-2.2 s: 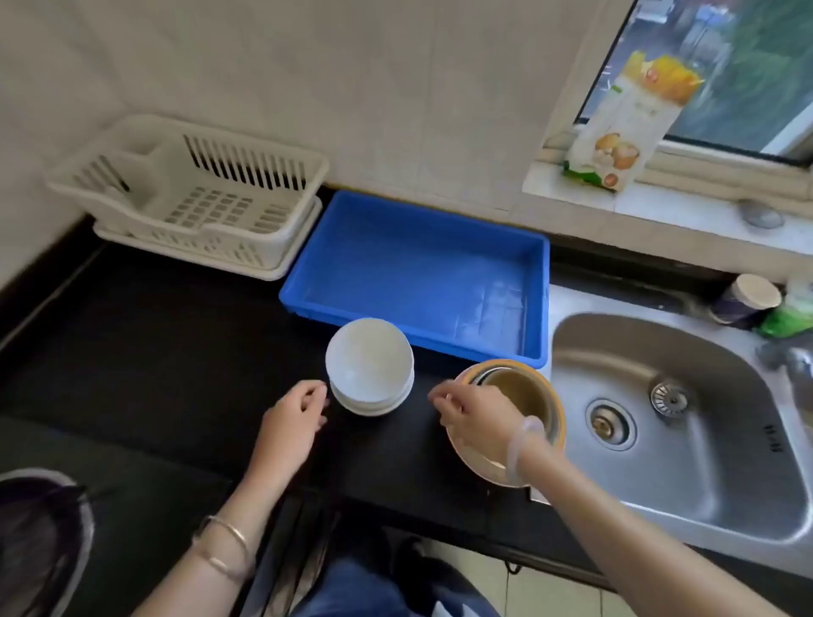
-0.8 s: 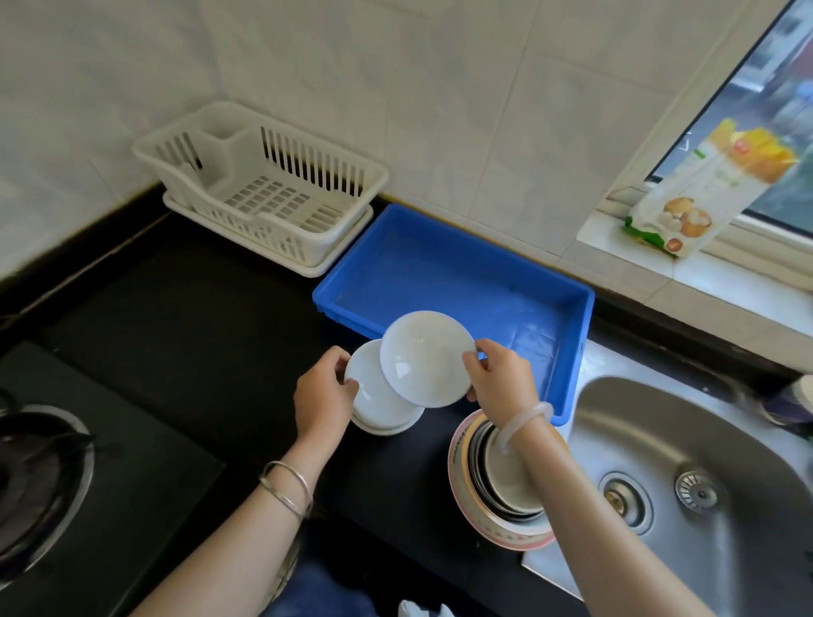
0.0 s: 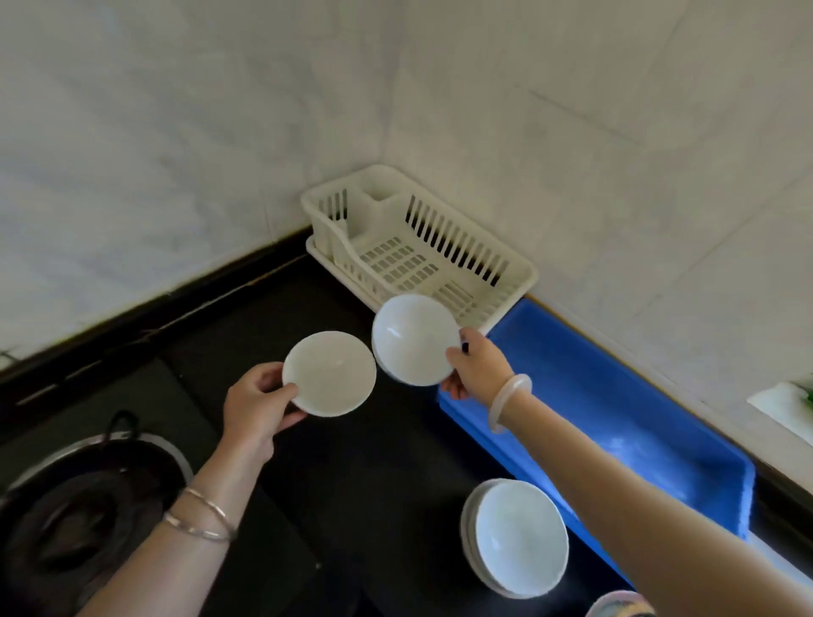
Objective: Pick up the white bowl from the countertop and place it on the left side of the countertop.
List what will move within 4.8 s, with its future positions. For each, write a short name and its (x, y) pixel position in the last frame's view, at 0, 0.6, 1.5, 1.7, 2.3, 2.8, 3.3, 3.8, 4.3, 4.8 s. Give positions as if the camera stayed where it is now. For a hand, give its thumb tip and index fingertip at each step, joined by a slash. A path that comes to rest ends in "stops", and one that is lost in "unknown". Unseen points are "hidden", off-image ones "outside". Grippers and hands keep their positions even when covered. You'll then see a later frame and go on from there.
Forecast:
small white bowl: (415, 340) (331, 302) (315, 302) (305, 293) (284, 271) stops
white bowl: (329, 373) (258, 326) (249, 326) (241, 319) (225, 301) stops
small white bowl: (521, 538) (521, 538) (521, 538) (521, 538) (521, 538) (521, 538) (521, 538) (501, 513) (509, 512) (563, 513)
white bowl: hidden hidden hidden hidden hidden hidden hidden hidden (494, 567) (508, 532)
left hand: (297, 383)/(290, 363) (237, 345)/(223, 333) (236, 345)/(226, 346) (230, 338)/(220, 339) (222, 321)/(210, 322) (221, 323)/(208, 323) (304, 366)/(304, 354) (477, 511)/(470, 482) (478, 507)/(467, 485) (477, 501)/(480, 479)
right hand: (453, 350)/(444, 338) (356, 317)/(356, 310) (337, 315)/(342, 309) (327, 306)/(331, 300) (305, 285)/(308, 281) (302, 275)/(309, 280) (366, 327)/(355, 331) (541, 523)/(541, 496) (577, 519)/(575, 518) (629, 532)/(619, 520)

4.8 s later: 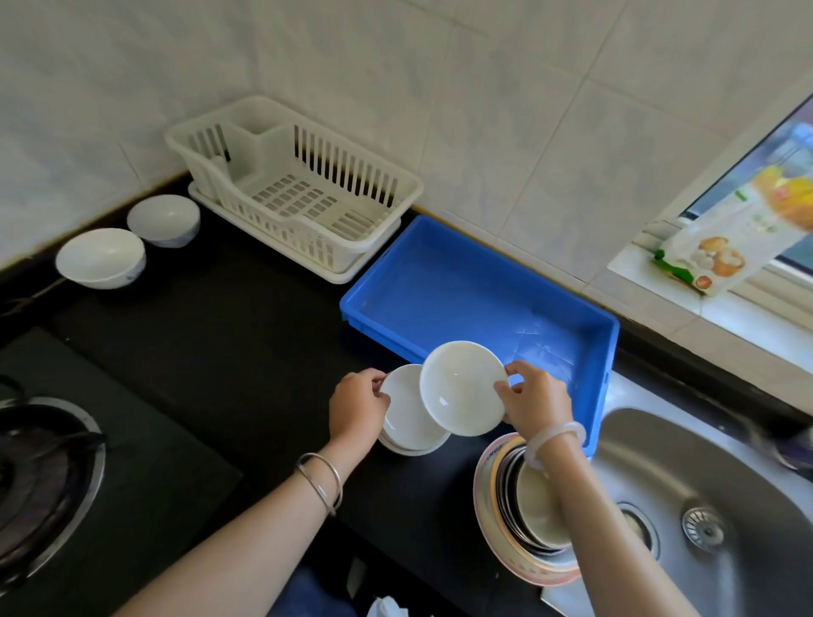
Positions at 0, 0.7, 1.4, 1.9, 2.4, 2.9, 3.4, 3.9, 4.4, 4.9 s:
small white bowl: (464, 388) (360, 298) (233, 262) (225, 266) (219, 262) (206, 246) stops
white bowl: (409, 407) (285, 331) (159, 303) (155, 303) (152, 301) (148, 292) stops
left hand: (379, 388)/(382, 371) (244, 335)/(241, 316) (126, 323)/(115, 313) (127, 325)/(115, 318) (141, 328)/(129, 326) (138, 319)/(124, 319) (144, 319)/(131, 322) (291, 349)/(295, 341) (377, 411)/(370, 379) (375, 415)/(368, 390)
right hand: (501, 380)/(496, 375) (400, 296)/(397, 286) (267, 270)/(270, 262) (256, 273)/(265, 264) (251, 277)/(257, 275) (235, 261)/(246, 260) (234, 254)/(247, 263) (338, 304)/(330, 310) (441, 409)/(447, 395) (466, 396)/(464, 394)

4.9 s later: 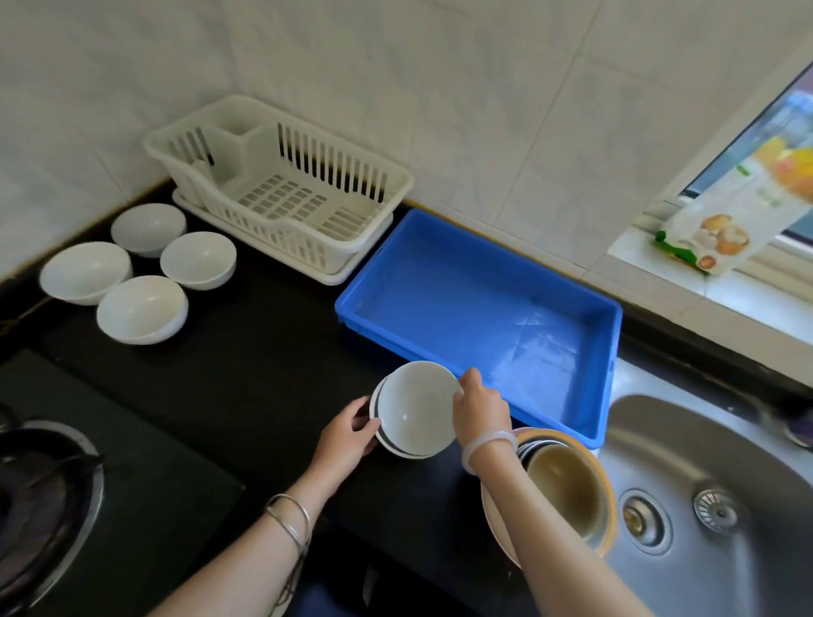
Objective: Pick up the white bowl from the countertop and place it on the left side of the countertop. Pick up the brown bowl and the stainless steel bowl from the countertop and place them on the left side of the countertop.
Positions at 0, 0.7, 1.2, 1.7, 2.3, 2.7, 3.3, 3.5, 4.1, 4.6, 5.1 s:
white bowl: (420, 407) (381, 330) (304, 302) (274, 301) (264, 289) (262, 289) stops
larger white patterned bowl: (394, 439) (322, 381) (232, 364) (207, 356) (204, 346) stops
brown bowl: (564, 487) (564, 487) (564, 487) (564, 487) (564, 487) (564, 487) (564, 487) (564, 487) (559, 493) (573, 496) (611, 497)
left hand: (377, 418)/(368, 393) (282, 395)/(273, 377) (190, 388)/(178, 378) (173, 381)/(162, 374) (173, 373)/(166, 371) (169, 375)/(165, 373) (314, 392)/(318, 382) (413, 417)/(418, 407) (534, 471)/(535, 448) (529, 456)/(530, 461) (534, 458)/(536, 465)
right hand: (469, 395)/(466, 393) (416, 327)/(413, 317) (328, 310)/(329, 296) (296, 306)/(299, 294) (291, 300)/(292, 286) (287, 295)/(294, 290) (373, 333)/(363, 338) (474, 391)/(465, 395) (590, 495)/(602, 498) (613, 484)/(615, 489) (643, 494)/(637, 489)

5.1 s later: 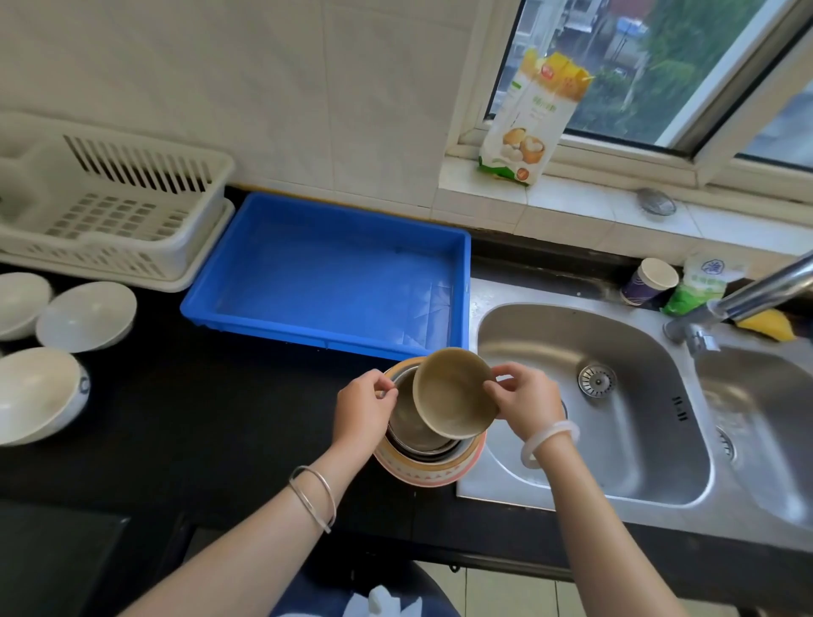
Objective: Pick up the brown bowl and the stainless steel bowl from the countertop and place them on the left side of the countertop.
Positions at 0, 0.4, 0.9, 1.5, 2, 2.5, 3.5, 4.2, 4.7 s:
brown bowl: (455, 393) (435, 357) (265, 342) (163, 353) (161, 349) (151, 350) stops
brown bowl: (413, 419) (389, 381) (215, 397) (132, 425) (130, 426) (129, 424) (112, 424) stops
stainless steel bowl: hidden (413, 399) (413, 399) (413, 399) (413, 399) (413, 399) (413, 399) (431, 409) (467, 401)
left hand: (395, 385)/(397, 390) (358, 369)/(359, 367) (159, 413)/(161, 414) (75, 452)/(76, 453) (69, 453)/(74, 452) (69, 453)/(67, 450) (334, 390)/(333, 375) (391, 397)/(392, 375) (401, 392)/(405, 383)
right hand: (487, 382)/(484, 380) (472, 349)/(465, 342) (298, 335)/(295, 334) (204, 353)/(193, 350) (195, 352)/(199, 343) (184, 354)/(193, 345) (433, 372)/(433, 370) (469, 396)/(473, 399) (506, 399)/(509, 400)

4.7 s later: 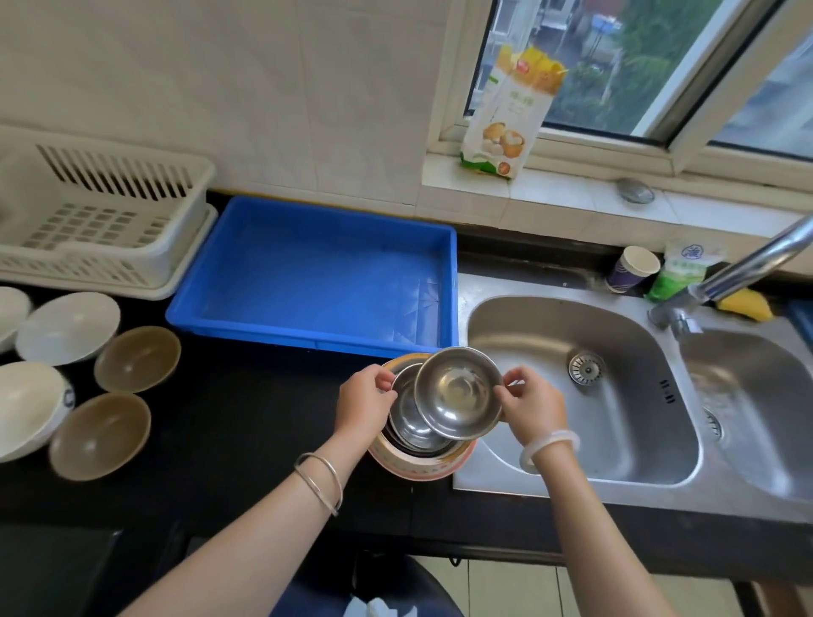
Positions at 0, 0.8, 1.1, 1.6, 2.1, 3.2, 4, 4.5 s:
stainless steel bowl: (459, 393) (389, 350) (284, 364) (230, 372) (221, 372) stops
stainless steel bowl: (414, 415) (339, 382) (244, 422) (207, 452) (203, 452) (192, 452) (184, 454) (184, 454)
left hand: (393, 388)/(397, 378) (299, 380)/(294, 361) (190, 437)/(184, 423) (152, 473)/(147, 461) (145, 477)/(142, 473) (130, 483)/(127, 469) (393, 405)/(383, 372) (387, 410)/(381, 376)
right hand: (497, 389)/(500, 389) (428, 347)/(428, 341) (332, 356)/(328, 352) (272, 374)/(267, 370) (259, 371)/(261, 364) (260, 366)/(260, 366) (443, 407)/(471, 384) (468, 400)/(468, 388)

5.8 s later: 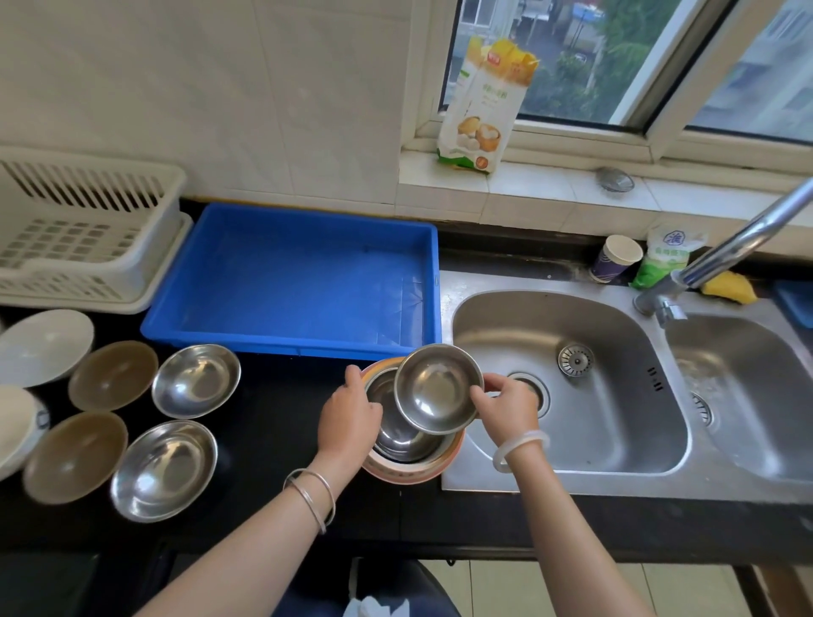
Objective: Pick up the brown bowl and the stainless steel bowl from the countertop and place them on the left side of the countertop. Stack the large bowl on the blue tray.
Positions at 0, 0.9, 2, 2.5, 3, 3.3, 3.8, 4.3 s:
stainless steel bowl: (438, 389) (366, 335) (281, 388) (282, 387) (283, 386) (278, 389) stops
larger stainless steel bowl: (400, 421) (321, 397) (271, 478) (259, 480) (258, 485) (258, 484) (245, 488) (245, 488)
left hand: (372, 398)/(367, 382) (272, 398)/(271, 394) (226, 492)/(224, 485) (218, 496)/(217, 496) (212, 497)/(217, 497) (208, 498)/(215, 497) (216, 443)/(220, 432) (353, 419)/(351, 416)
right hand: (478, 393)/(465, 396) (402, 334)/(392, 339) (317, 379)/(317, 386) unknown

